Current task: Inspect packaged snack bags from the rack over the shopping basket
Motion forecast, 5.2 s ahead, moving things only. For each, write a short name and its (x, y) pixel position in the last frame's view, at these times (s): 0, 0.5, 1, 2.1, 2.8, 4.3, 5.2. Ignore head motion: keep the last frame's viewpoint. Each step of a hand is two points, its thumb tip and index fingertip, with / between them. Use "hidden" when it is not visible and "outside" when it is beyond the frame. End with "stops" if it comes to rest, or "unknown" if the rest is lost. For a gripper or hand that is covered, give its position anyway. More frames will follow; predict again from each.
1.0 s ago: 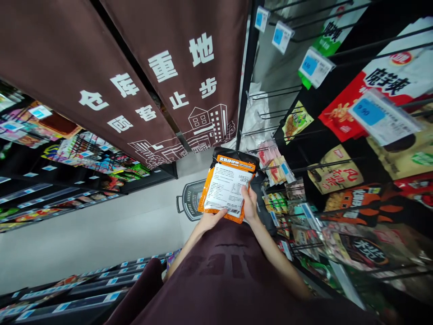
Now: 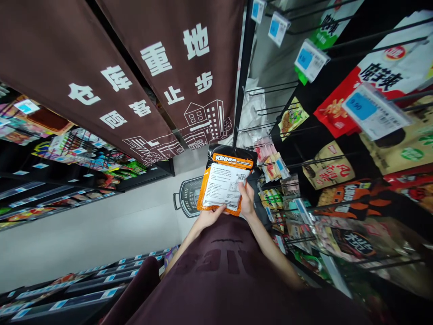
left hand: (228, 205)/(227, 206) (227, 203)/(227, 207) (227, 202)/(227, 208) (226, 202)/(226, 206) (222, 203)/(219, 194) (213, 202)/(224, 189) (198, 190)/(197, 200)
right hand: (240, 183)/(235, 180) (239, 180)/(234, 178) (240, 180)/(235, 178) (238, 180)/(233, 179) (233, 179)/(228, 177) (239, 180)/(228, 176) (246, 175)/(233, 172)

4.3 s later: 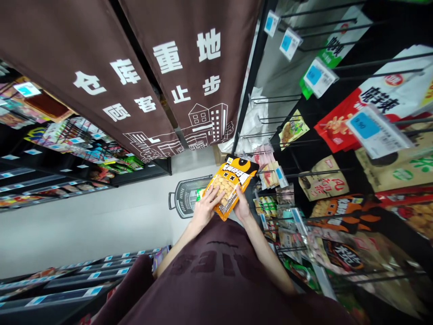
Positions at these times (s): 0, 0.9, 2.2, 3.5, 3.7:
left hand: (211, 204)/(224, 192) (198, 191)/(196, 201) (197, 198)/(193, 193) (200, 196)/(193, 190) (200, 195)/(194, 189)
right hand: (239, 185)/(228, 180) (246, 180)/(234, 176) (248, 181)/(235, 178) (244, 179)/(230, 176) (243, 178)/(231, 175)

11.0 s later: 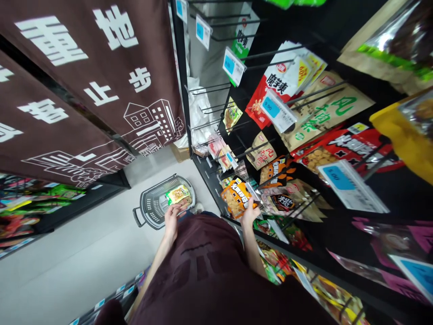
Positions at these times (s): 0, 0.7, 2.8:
orange and black snack bag: (239, 198) (243, 194) (266, 173)

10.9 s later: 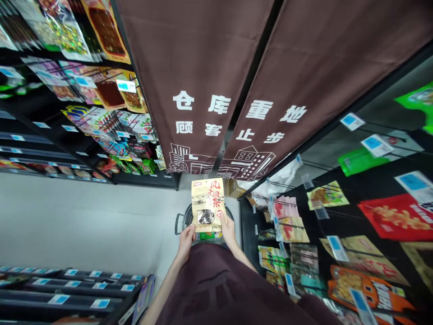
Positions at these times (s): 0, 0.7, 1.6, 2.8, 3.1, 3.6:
beige jerky bag with red lettering: (208, 204) (207, 206) (210, 204) (214, 196) (223, 197) (225, 196)
left hand: (195, 225)/(194, 237) (190, 227)/(191, 238) (202, 222)/(200, 221) (206, 209)/(202, 207) (213, 209)/(208, 208) (210, 211)/(204, 203)

